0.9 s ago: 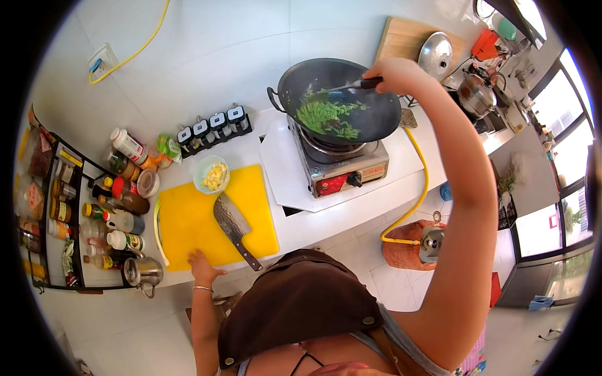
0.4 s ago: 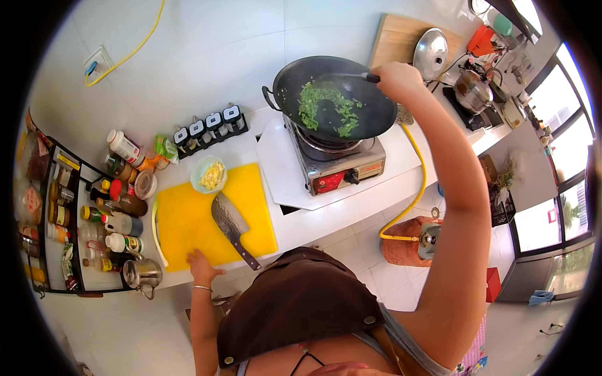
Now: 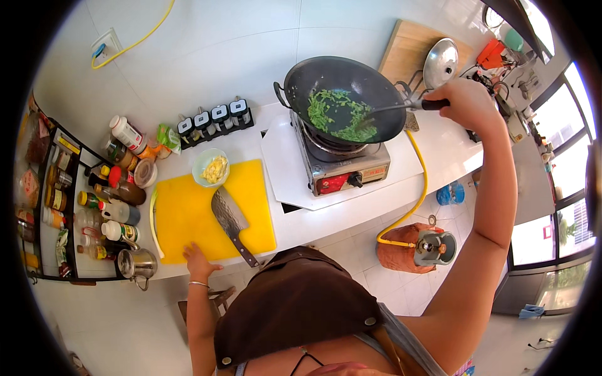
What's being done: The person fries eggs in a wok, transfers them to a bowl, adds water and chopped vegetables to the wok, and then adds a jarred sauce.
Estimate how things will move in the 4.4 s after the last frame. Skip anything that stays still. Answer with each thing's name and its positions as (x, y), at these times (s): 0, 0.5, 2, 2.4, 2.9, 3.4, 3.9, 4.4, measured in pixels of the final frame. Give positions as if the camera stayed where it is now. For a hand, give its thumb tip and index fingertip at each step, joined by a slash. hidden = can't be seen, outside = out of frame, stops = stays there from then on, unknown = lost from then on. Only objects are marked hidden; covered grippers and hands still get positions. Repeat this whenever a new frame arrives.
metal spatula with dark handle: (400, 106) (362, 83) (383, 83) (388, 98) (360, 82) (365, 86) (364, 92) (357, 73)
chopped green vegetables: (339, 114) (339, 107) (333, 111) (332, 118) (330, 105) (329, 112) (335, 119) (338, 101)
right hand: (439, 103)/(426, 100) (391, 90)/(387, 90) (408, 75)/(413, 79) (436, 94)/(422, 79) (393, 94)/(382, 82) (407, 89)/(400, 86) (408, 89)/(400, 81) (390, 82)/(385, 83)

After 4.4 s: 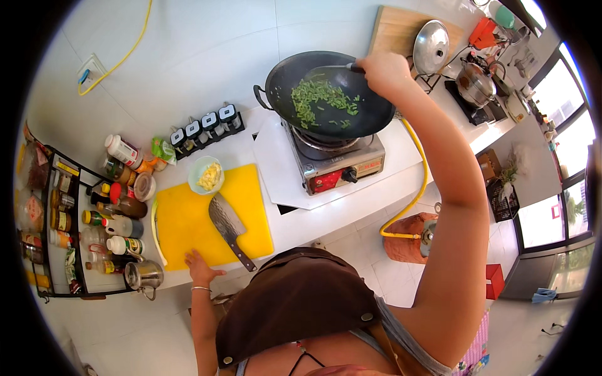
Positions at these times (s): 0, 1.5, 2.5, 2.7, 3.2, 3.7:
metal spatula with dark handle: (337, 68) (361, 92) (377, 72) (348, 70) (360, 87) (408, 83)
chopped green vegetables: (321, 99) (330, 116) (324, 102) (322, 104) (333, 108) (340, 101)
right hand: (373, 73)/(368, 74) (403, 82)/(394, 78) (402, 67)/(407, 66) (383, 67)/(383, 64) (401, 83)/(390, 74) (448, 80)/(430, 71)

